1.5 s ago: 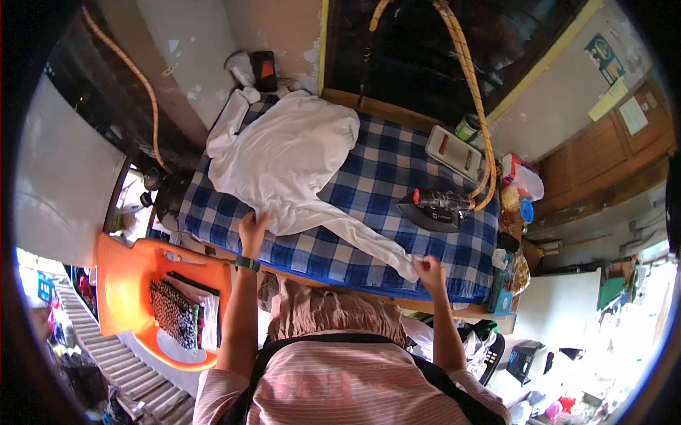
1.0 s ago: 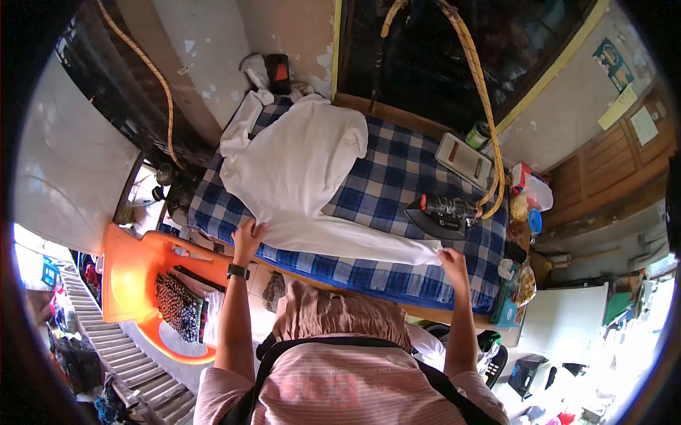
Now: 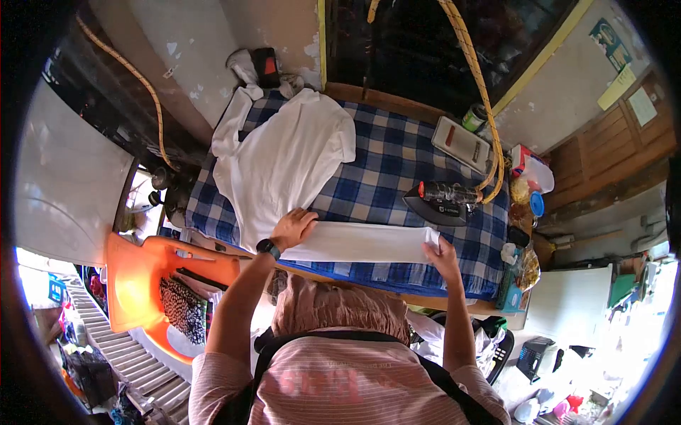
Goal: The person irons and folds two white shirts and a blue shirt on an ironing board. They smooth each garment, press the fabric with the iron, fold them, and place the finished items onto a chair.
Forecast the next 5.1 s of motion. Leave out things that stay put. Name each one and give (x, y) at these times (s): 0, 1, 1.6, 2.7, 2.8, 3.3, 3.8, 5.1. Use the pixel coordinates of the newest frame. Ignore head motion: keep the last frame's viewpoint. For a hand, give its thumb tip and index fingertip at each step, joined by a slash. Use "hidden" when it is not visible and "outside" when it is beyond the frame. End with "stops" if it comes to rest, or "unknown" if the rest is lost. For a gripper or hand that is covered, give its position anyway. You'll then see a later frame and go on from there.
white long-sleeved shirt with sequin butterfly: (283, 172) (294, 161) (286, 168) (278, 168) (279, 170) (275, 173) (272, 189) (382, 92)
black steam iron with hose: (439, 202) (439, 202) (428, 190) (310, 248) (337, 247) (444, 220) (446, 212) (446, 212)
left hand: (314, 221)/(315, 214) (378, 253)/(392, 228) (292, 241)/(280, 225) (250, 239)/(241, 241) (248, 241)/(239, 244) (265, 246)/(267, 247) (236, 239)/(245, 239) outside
right hand: (425, 242)/(429, 239) (437, 236)/(443, 236) (432, 186)/(431, 171) (300, 248)/(302, 233) (328, 247)/(335, 223) (431, 210)/(449, 184) (292, 260)/(282, 253) (514, 240)/(533, 230)

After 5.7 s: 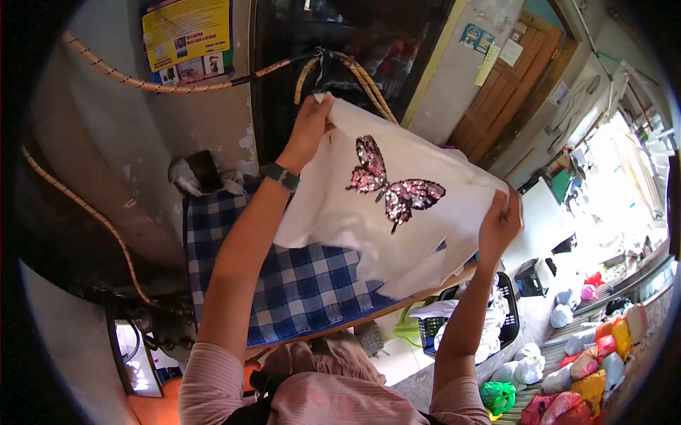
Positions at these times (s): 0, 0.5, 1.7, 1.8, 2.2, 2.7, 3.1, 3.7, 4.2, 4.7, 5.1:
white long-sleeved shirt with sequin butterfly: (388, 207) (302, 237) (292, 261) (292, 259) (294, 264) (289, 269) (298, 270) (304, 267) (287, 270) stops
black steam iron with hose: (408, 221) (408, 221) (408, 221) (408, 221) (408, 221) (408, 221) (408, 221) (408, 221) (408, 221) (397, 216) (345, 279)
left hand: (330, 94)/(332, 99) (218, 170)/(221, 176) (235, 312)/(229, 317) (232, 314)/(227, 318) (263, 307)/(249, 293) (217, 250)/(206, 241) (223, 236)/(219, 230) (265, 225)/(260, 214) (298, 254)/(290, 234) (349, 314)/(345, 294) (299, 333)/(292, 316)
right hand: (501, 186)/(503, 180) (288, 313)/(284, 291) (374, 272)/(379, 262) (374, 268)/(380, 254) (362, 282)/(359, 268) (306, 200)/(305, 195) (307, 172)/(309, 163) (334, 191)/(334, 183) (390, 242)/(382, 220) (401, 215)/(390, 202) (346, 274)/(341, 263)

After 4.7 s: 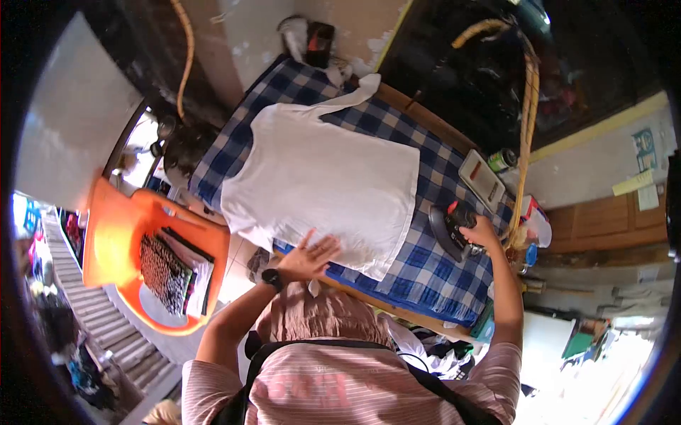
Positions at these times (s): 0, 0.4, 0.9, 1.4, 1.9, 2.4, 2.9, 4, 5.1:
white long-sleeved shirt with sequin butterfly: (325, 189) (325, 189) (325, 189) (325, 189) (325, 189) (325, 189) (325, 189) (318, 181) (326, 169)
black steam iron with hose: (453, 228) (357, 236) (343, 234) (236, 200) (393, 164) (306, 145) (257, 184) (451, 234) (451, 234)
left hand: (329, 268)/(342, 249) (272, 243)/(280, 223) (221, 187)/(215, 189) (187, 141)/(185, 143) (269, 108)/(262, 107) (261, 106)/(257, 103) (224, 176)/(218, 179) (248, 283)/(242, 281) (236, 170)/(229, 166)
right hand: (458, 232)/(461, 211) (360, 234)/(366, 219) (342, 235)/(350, 220) (223, 198)/(231, 180) (397, 150)/(405, 150) (303, 136)/(314, 123) (247, 178)/(259, 166) (367, 278)/(369, 267) (394, 209)/(398, 197)

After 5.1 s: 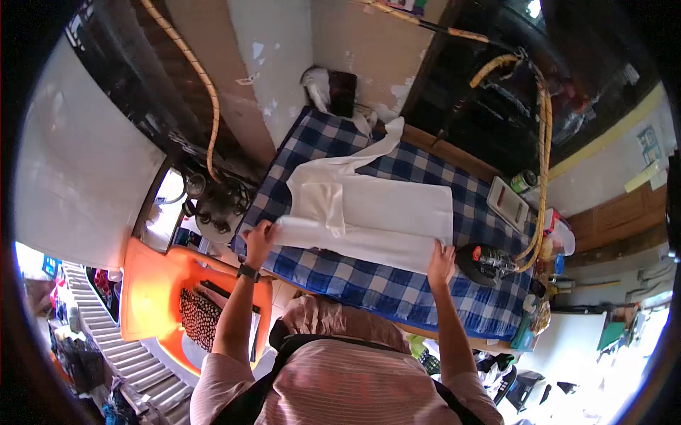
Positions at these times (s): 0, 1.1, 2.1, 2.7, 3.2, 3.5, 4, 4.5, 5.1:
white long-sleeved shirt with sequin butterfly: (367, 218) (368, 217) (371, 219) (367, 230) (372, 237) (369, 216) (359, 225) (366, 231) (371, 233)
left hand: (282, 229)/(273, 226) (293, 228)/(287, 219) (329, 162)/(329, 151) (300, 207)/(298, 205) (371, 139)/(363, 140) (375, 137)/(377, 135) (336, 288)/(354, 269) (310, 222)/(305, 216) (320, 205)/(323, 196)
right hand: (436, 249)/(438, 237) (459, 183)/(456, 175) (437, 191)/(436, 179) (444, 240)/(440, 231) (433, 237)/(435, 224) (429, 208)/(426, 202) (352, 289)/(347, 282) (442, 226)/(445, 227) (442, 230)/(455, 234)

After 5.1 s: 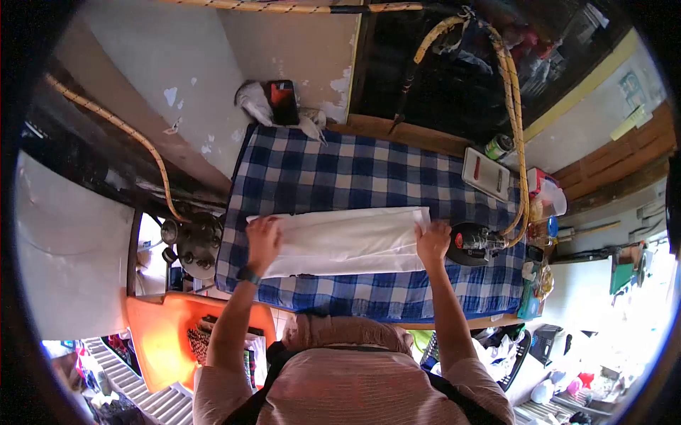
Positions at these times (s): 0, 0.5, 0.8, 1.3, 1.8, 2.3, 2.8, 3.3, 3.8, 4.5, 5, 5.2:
white long-sleeved shirt with sequin butterfly: (343, 242) (318, 239) (291, 242) (339, 275) (339, 275) (339, 275) (339, 275) (339, 275) (348, 279) (384, 291) stops
black steam iron with hose: (473, 243) (473, 243) (473, 243) (466, 245) (430, 253) (331, 256) (324, 270) (450, 250) (450, 250) (449, 245) (367, 278) (387, 261)
left hand: (283, 229)/(283, 220) (360, 268)/(343, 231) (344, 271)/(326, 251) (372, 340)/(371, 317) (338, 307)/(328, 305) (278, 292)/(273, 290) (242, 312)/(240, 309) (260, 332)/(248, 328) (300, 264)/(340, 261) (329, 254)/(327, 256) (376, 320)/(369, 323) (375, 323)/(368, 327)
right hand: (417, 223)/(433, 223) (383, 215)/(395, 200) (319, 221)/(320, 210) (475, 249)/(475, 229) (432, 255)/(436, 252) (325, 259)/(336, 255) (315, 271)/(317, 252) (428, 264)/(441, 247) (385, 322)/(389, 312) (455, 242)/(456, 232) (370, 284)/(371, 270) (389, 271)/(394, 260)

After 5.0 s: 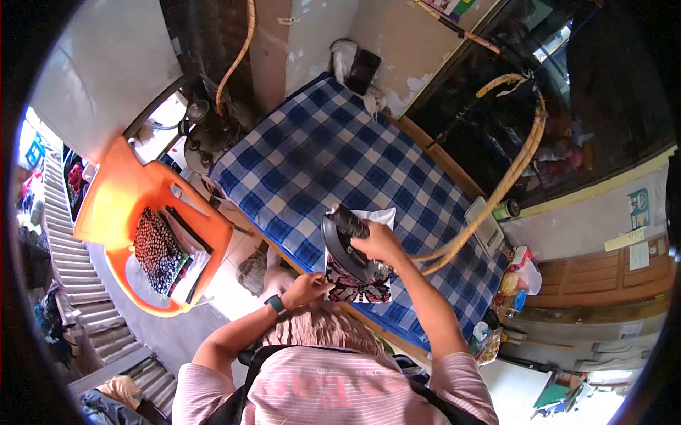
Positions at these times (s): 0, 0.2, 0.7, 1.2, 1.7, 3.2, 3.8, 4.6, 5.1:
white long-sleeved shirt with sequin butterfly: (359, 266) (359, 266) (360, 252) (163, 251) (157, 254) hidden hidden hidden hidden
black steam iron with hose: (349, 240) (373, 237) (444, 276) stops
white shirt with blue logo: hidden hidden hidden hidden hidden (379, 403) (413, 400) (440, 409) (463, 277)
left hand: (334, 283)/(324, 285) (332, 285)/(321, 288) (341, 281)/(337, 284) (138, 261)/(146, 245) (159, 282)/(156, 278) (359, 349)/(363, 338) (369, 335)/(374, 327) (467, 372)/(457, 384) (552, 218)/(549, 217)
right hand: (355, 237)/(360, 231) (376, 236)/(384, 233) (379, 278)/(390, 282) (175, 228)/(175, 223) (184, 259)/(182, 257) (416, 422)/(410, 422) (415, 404)/(417, 409) (402, 383)/(415, 379) (416, 349)/(422, 322)

